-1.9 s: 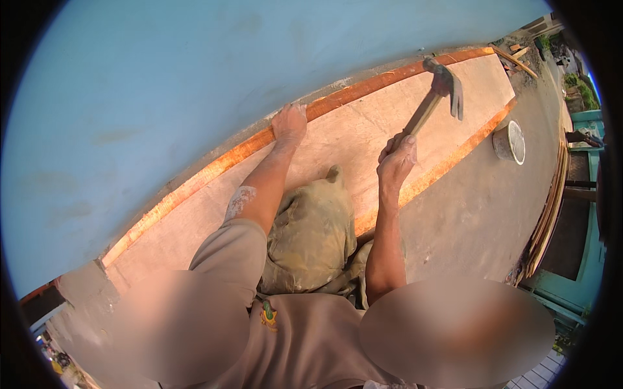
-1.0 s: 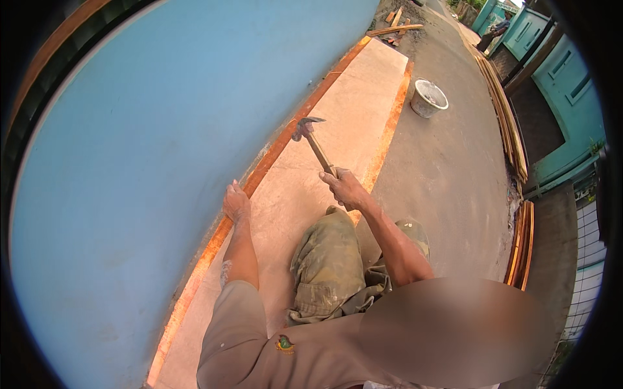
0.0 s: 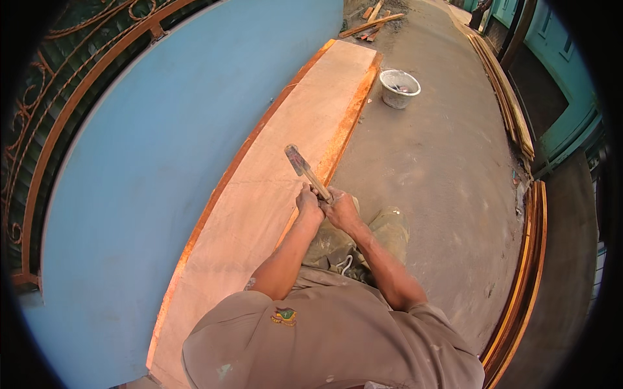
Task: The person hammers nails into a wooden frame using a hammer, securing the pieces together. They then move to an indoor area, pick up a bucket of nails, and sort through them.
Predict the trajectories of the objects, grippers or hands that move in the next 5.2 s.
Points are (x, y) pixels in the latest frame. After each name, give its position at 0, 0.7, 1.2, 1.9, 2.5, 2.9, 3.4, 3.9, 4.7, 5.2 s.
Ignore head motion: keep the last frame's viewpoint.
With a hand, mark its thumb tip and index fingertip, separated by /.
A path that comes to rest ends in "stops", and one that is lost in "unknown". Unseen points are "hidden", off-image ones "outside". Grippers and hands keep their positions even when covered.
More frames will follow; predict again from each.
claw hammer with wooden handle: (310, 175) (331, 151) (325, 145) (322, 126) (282, 135) (286, 131) (288, 128) (294, 125) (268, 135) (265, 140)
small metal nail: hidden (320, 177) (292, 147) (263, 130) (264, 130) (257, 129) (253, 127) (253, 127) hidden hidden
left hand: (304, 183)/(312, 187) (327, 182)/(331, 189) (302, 156)/(304, 157) (270, 133)/(272, 133) (269, 135)/(270, 135) (263, 139)/(266, 140) (236, 160)/(234, 167) (240, 158)/(239, 165) stops
right hand: (321, 200)/(322, 194) (335, 174)/(338, 172) (324, 163)/(329, 166) (324, 138)/(326, 147) (287, 140)/(287, 153) (292, 136)/(291, 150) (290, 136)/(286, 149) (283, 136)/(278, 148) (275, 141)/(275, 154) (271, 145)/(281, 157)

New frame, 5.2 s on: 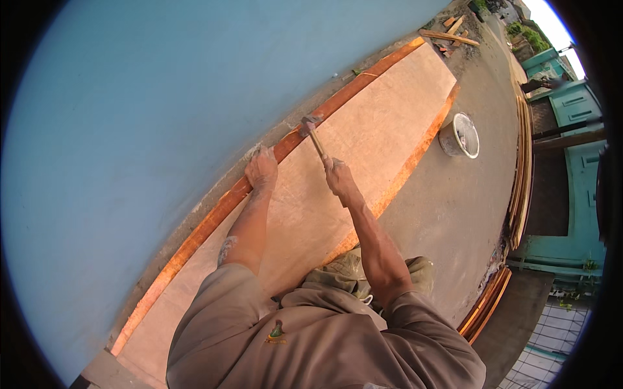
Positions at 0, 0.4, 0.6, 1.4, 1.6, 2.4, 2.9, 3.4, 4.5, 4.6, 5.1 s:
claw hammer with wooden handle: (317, 142) (367, 194) (397, 201) (471, 191) (478, 178) (435, 133) (416, 134) (401, 104) (406, 112) (393, 112) (390, 105)
small metal nail: hidden hidden hidden hidden hidden (366, 113) (359, 93) stops
left hand: (270, 148)/(264, 152) (273, 144)/(273, 152) (361, 185)/(370, 193) (411, 173)/(426, 177) (419, 164)/(429, 169) (361, 114)/(364, 117) (353, 95)/(355, 96) (352, 97)/(353, 96) (313, 104)/(299, 109) stops
right hand: (325, 157)/(328, 172) (356, 220)/(358, 222) (386, 221)/(384, 219) (461, 209)/(458, 208) (463, 192)/(461, 192) (428, 157)/(423, 155) (419, 155)/(411, 159) (402, 123)/(391, 130) (395, 124)/(384, 131) (389, 126)/(380, 133) (390, 121)/(380, 132)

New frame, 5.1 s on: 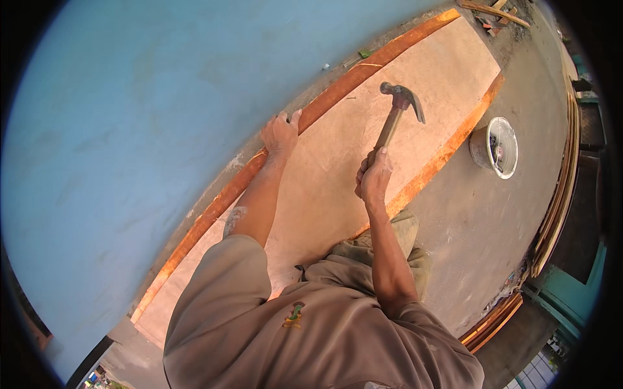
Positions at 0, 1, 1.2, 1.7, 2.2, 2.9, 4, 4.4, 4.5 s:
claw hammer with wooden handle: (390, 123) (367, 123) (403, 123) (370, 116) (417, 180) (507, 203) (471, 147) (478, 126) (476, 131)
small metal nail: hidden hidden hidden hidden hidden (457, 201) (400, 60) (391, 49) (389, 47)
left hand: (299, 111)/(286, 118) (303, 113)/(291, 122) (304, 112)/(293, 119) (302, 112)/(291, 119) (343, 139)/(350, 152) (460, 206)/(461, 212) (404, 60)/(405, 61) (403, 51)/(402, 53) (400, 49)/(397, 49)
right hand: (386, 146)/(371, 158) (372, 142)/(358, 159) (390, 143)/(375, 155) (365, 137)/(361, 148) (399, 209)/(398, 210) (482, 224)/(483, 223) (463, 169)/(461, 177) (472, 148)/(469, 160) (468, 152)/(467, 163)

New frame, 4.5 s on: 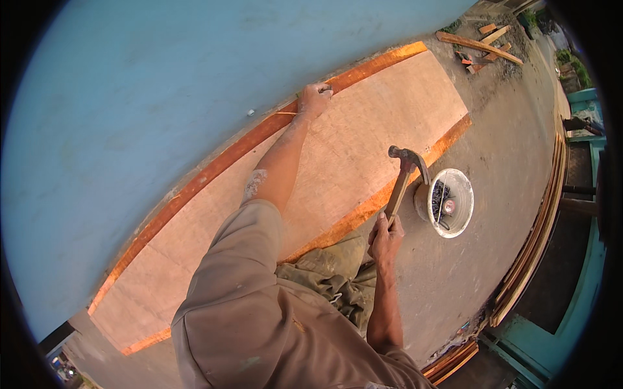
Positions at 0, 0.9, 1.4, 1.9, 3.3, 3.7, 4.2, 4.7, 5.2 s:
claw hammer with wooden handle: (399, 189) (355, 122) (351, 126) (368, 123) (386, 133) (349, 128) (347, 127) (334, 220) (327, 242)
small metal nail: (326, 88) (337, 101) (335, 101) (335, 101) hidden hidden hidden hidden hidden
left hand: (331, 91)/(329, 92) (336, 103)/(336, 99) (288, 107)/(283, 107) (282, 110)/(278, 114) (291, 110)/(287, 112) (293, 109)/(290, 112) (291, 108)/(289, 110) (290, 103)/(285, 107) (449, 177)/(439, 174)
right hand: (383, 212)/(381, 224) (355, 146)/(347, 156) (352, 149)/(342, 156) (355, 146)/(341, 156) (358, 141)/(350, 149) (344, 140)/(343, 148) (334, 145)/(339, 154) (330, 233)/(322, 244) (321, 257)/(316, 267)

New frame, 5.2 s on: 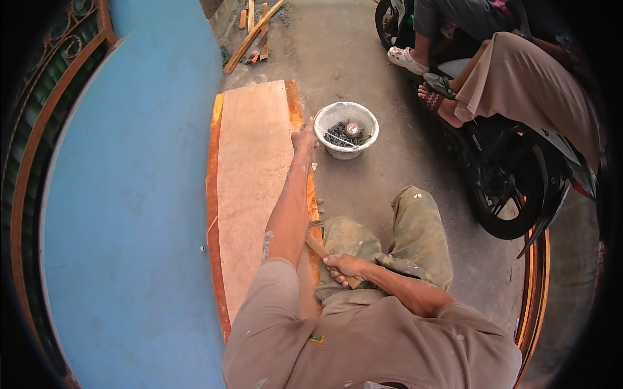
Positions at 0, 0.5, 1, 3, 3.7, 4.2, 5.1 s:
claw hammer with wooden handle: (319, 249) (359, 169) (291, 142) (284, 172) stops
left hand: (310, 125)/(309, 131) (286, 232)/(260, 229) (299, 244)/(273, 239) outside/(379, 6) outside outside (274, 42)/(257, 46)
right hand: (325, 260)/(332, 268) (368, 193)/(369, 198) (313, 158)/(314, 153) outside outside outside (239, 37)/(236, 34)

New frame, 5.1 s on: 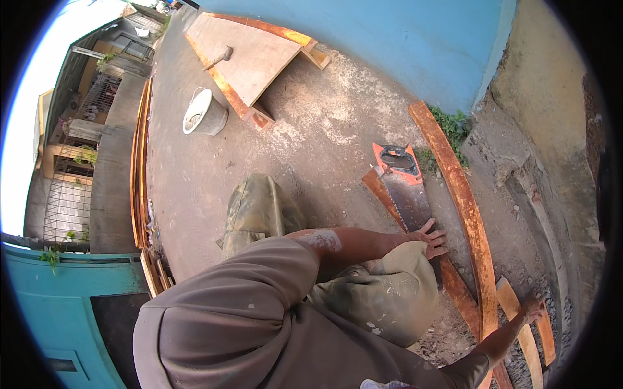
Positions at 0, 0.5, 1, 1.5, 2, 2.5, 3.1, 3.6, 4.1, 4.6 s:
short orange wooden batten: (545, 334) (546, 329) (484, 249) (278, 101) (291, 74) (262, 81) (264, 85) (264, 85) (269, 79) (277, 81)
left hand: (425, 278)/(457, 247) (440, 261)/(453, 252) (445, 198)/(445, 209) (257, 85)/(269, 88) (276, 92)/(270, 69) (245, 131)/(226, 115) (236, 196)/(225, 190) (238, 190)/(228, 184) (254, 100)/(239, 86) (269, 90)/(265, 80)
right hand: (536, 295)/(546, 298) (547, 309)/(555, 314) unknown

